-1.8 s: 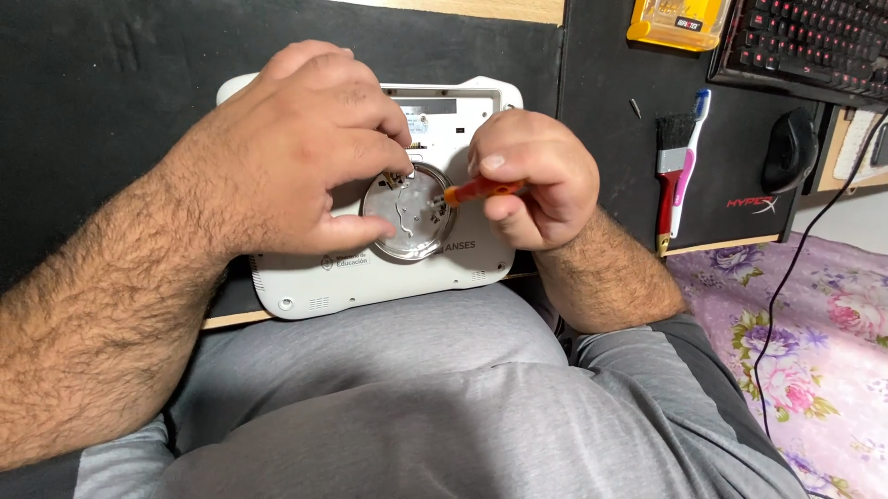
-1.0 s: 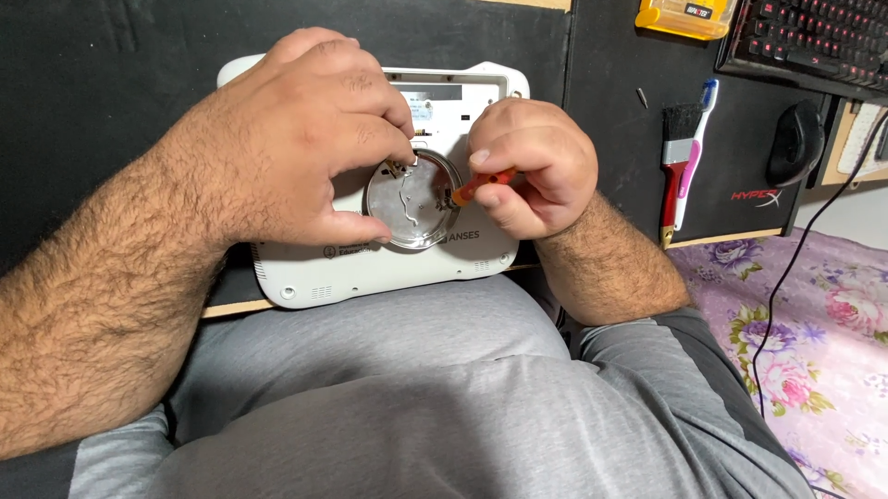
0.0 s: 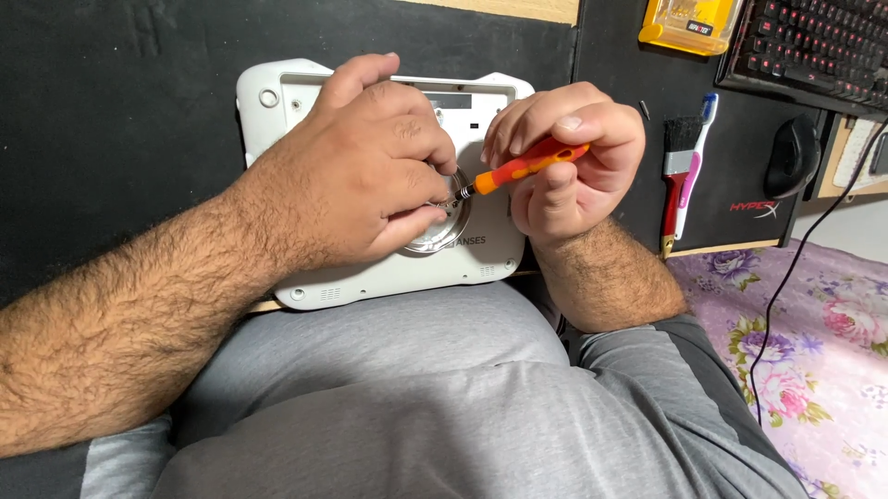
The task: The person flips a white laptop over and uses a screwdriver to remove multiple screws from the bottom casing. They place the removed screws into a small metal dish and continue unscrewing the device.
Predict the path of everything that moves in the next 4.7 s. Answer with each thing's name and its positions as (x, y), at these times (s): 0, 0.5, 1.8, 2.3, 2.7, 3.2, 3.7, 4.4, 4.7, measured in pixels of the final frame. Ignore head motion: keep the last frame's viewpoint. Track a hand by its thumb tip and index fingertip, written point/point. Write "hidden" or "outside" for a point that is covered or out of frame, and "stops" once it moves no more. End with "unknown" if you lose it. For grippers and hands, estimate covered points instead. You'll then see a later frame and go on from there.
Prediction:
orange-red screwdriver: (519, 168) (528, 174) (528, 306) (298, 346) (298, 323) (282, 319) (287, 323) hidden hidden
left hand: (448, 209)/(437, 206) (446, 201)/(437, 201) (436, 235)/(441, 239) (238, 284)/(230, 274) (250, 268)/(251, 274) (256, 277)/(256, 276) (324, 340)/(285, 311) (313, 360)/(291, 299) (323, 344)/(302, 308)
right hand: (560, 168)/(564, 134) (566, 189)/(576, 147) (525, 328)/(599, 329) (329, 341)/(310, 366) (327, 325)/(296, 337) (303, 330)/(276, 330) (297, 333)/(286, 323) (256, 381)/(276, 352) (264, 364)/(284, 342)

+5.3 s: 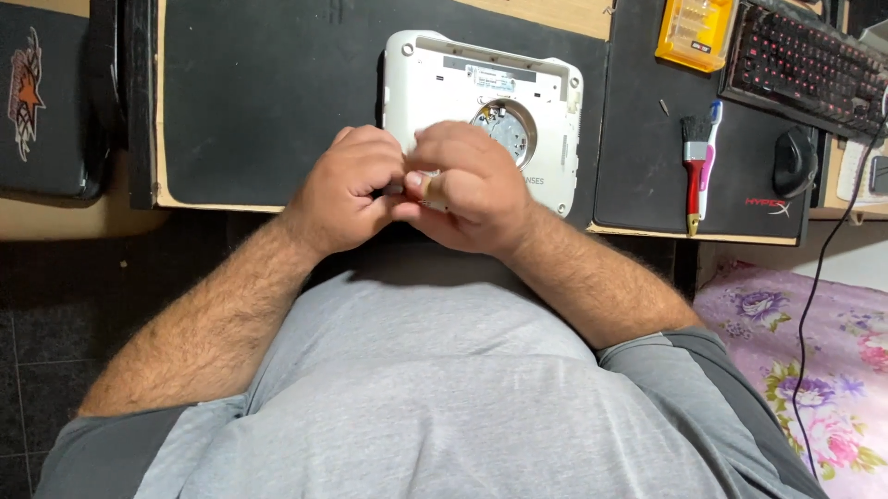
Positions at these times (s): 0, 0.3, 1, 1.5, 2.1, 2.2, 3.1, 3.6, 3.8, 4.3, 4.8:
left hand: (430, 205)/(396, 199) (426, 221)/(411, 192) (431, 206)/(412, 198) (424, 197)/(409, 208) (416, 207)/(430, 186) (425, 199)/(413, 193) (427, 211)/(408, 195) (397, 194)/(392, 167) stops
right hand: (390, 208)/(408, 191) (398, 212)/(417, 195) (402, 208)/(401, 188) (405, 207)/(418, 202) (404, 203)/(409, 192) (402, 196)/(418, 190) (400, 195)/(415, 186) (394, 200)/(405, 183) (404, 196)/(421, 192) (399, 210)/(416, 201) (423, 215)/(420, 207)

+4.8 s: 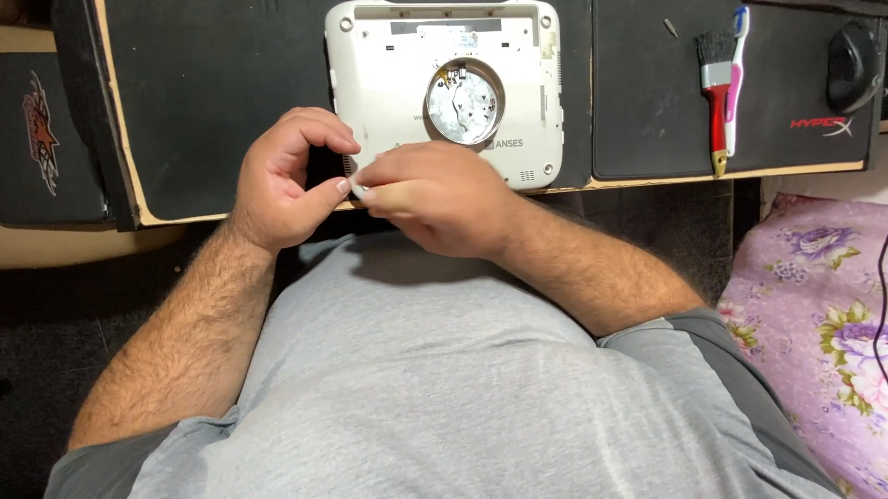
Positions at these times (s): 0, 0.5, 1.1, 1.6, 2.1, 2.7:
orange-red screwdriver: hidden (610, 48) (570, 27) (537, 42) (528, 59) (525, 57)
left hand: (357, 180)/(348, 153) (336, 80)/(337, 76) (423, 63)/(437, 42) (441, 124)/(448, 69) (446, 131)/(444, 83) (481, 142)/(470, 113)
right hand: (375, 204)/(361, 198) (638, 64)/(681, 40) (599, 16)/outside (557, 45)/(580, 17) (536, 72)/(562, 44) (546, 74)/(579, 37)

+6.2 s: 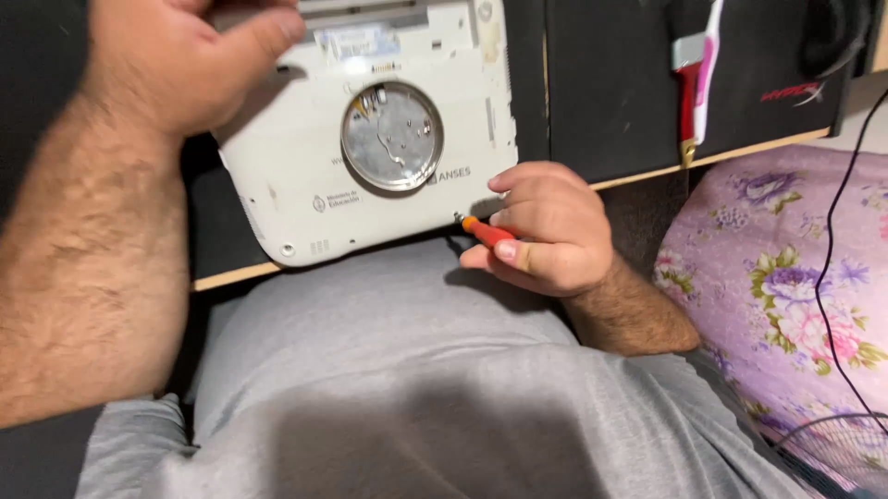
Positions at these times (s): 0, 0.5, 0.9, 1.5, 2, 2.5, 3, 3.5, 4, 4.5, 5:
orange-red screwdriver: (488, 234) (471, 235) (485, 236) (479, 239) (480, 233) (475, 241) (481, 228) (479, 239) (484, 238) (475, 251) (475, 236)
left hand: (296, 19)/(288, 4) (301, 22)/(293, 11) (303, 28)/(294, 12) (307, 30)/(298, 10) (310, 34)/(300, 12) (311, 39)/(304, 13) (313, 39)/(301, 11) stops
right hand: (466, 266)/(499, 246) (472, 248)/(494, 250) (467, 264)/(514, 243) (481, 249)/(504, 246) (477, 252)/(498, 234) (472, 249)/(497, 249) (482, 239)/(501, 237) (477, 246)/(501, 250) (484, 248)/(506, 246) (483, 261)/(495, 262) (461, 254)/(498, 248)

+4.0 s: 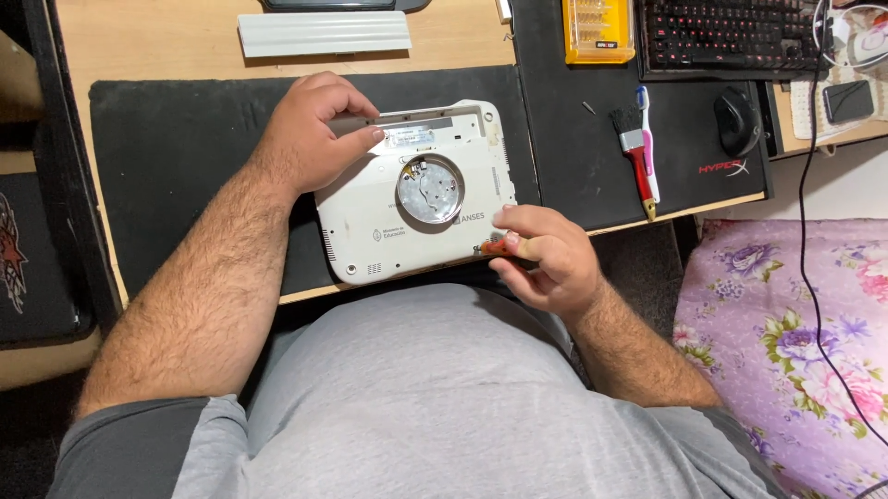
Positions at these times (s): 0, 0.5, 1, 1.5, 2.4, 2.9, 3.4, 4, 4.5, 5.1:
orange-red screwdriver: (497, 247) (491, 251) (490, 244) (493, 244) (496, 244) (494, 247) (492, 250) (495, 245) (496, 251) (530, 206)
small round metal dish: (429, 190) (429, 190) (429, 190) (429, 190) (429, 190) (429, 190) (429, 190) (429, 190) (429, 190) (409, 176)
left hand: (379, 132)/(376, 117) (380, 133)/(376, 118) (381, 131)/(375, 115) (382, 131)/(375, 117) (380, 131)/(374, 117) (379, 132)/(374, 116) (378, 132)/(373, 117) (378, 135)/(374, 120) (432, 254)/(448, 156) (411, 219)/(430, 135)
right hand: (498, 257)/(513, 249) (497, 259)/(506, 256) (481, 259)/(508, 250) (492, 252)/(507, 247) (503, 245)/(508, 241) (499, 252)/(503, 242) (497, 255)/(500, 251) (497, 252)/(501, 240) (490, 260)/(496, 250) (530, 225)/(552, 209)

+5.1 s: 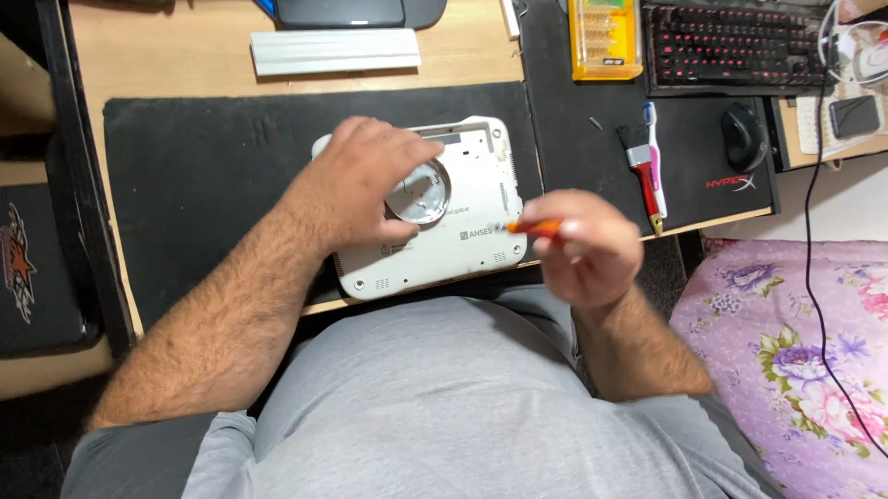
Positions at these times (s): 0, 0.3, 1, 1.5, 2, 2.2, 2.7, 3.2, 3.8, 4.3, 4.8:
orange-red screwdriver: (538, 227) (487, 109) (484, 100) (455, 146) (451, 152) (459, 136) (468, 119) stops
left hand: (417, 233)/(438, 151) (405, 239)/(422, 133) (401, 238)/(401, 127) (404, 234)/(411, 149) (407, 227)/(416, 165) (416, 235)/(415, 176) (434, 196)/(429, 175) (430, 187)/(422, 186) (433, 191)/(427, 176) (427, 175)/(424, 178) (425, 171)/(420, 174)
right hand: (538, 245)/(561, 231) (502, 121)/(521, 76) (497, 96)/(508, 70) (461, 152)/(460, 128) (455, 154)/(453, 135) (465, 138)/(469, 113) (480, 117)/(490, 89) (480, 122)/(491, 94) (484, 120)/(495, 92) (484, 121)/(495, 93) (480, 132)/(496, 96)

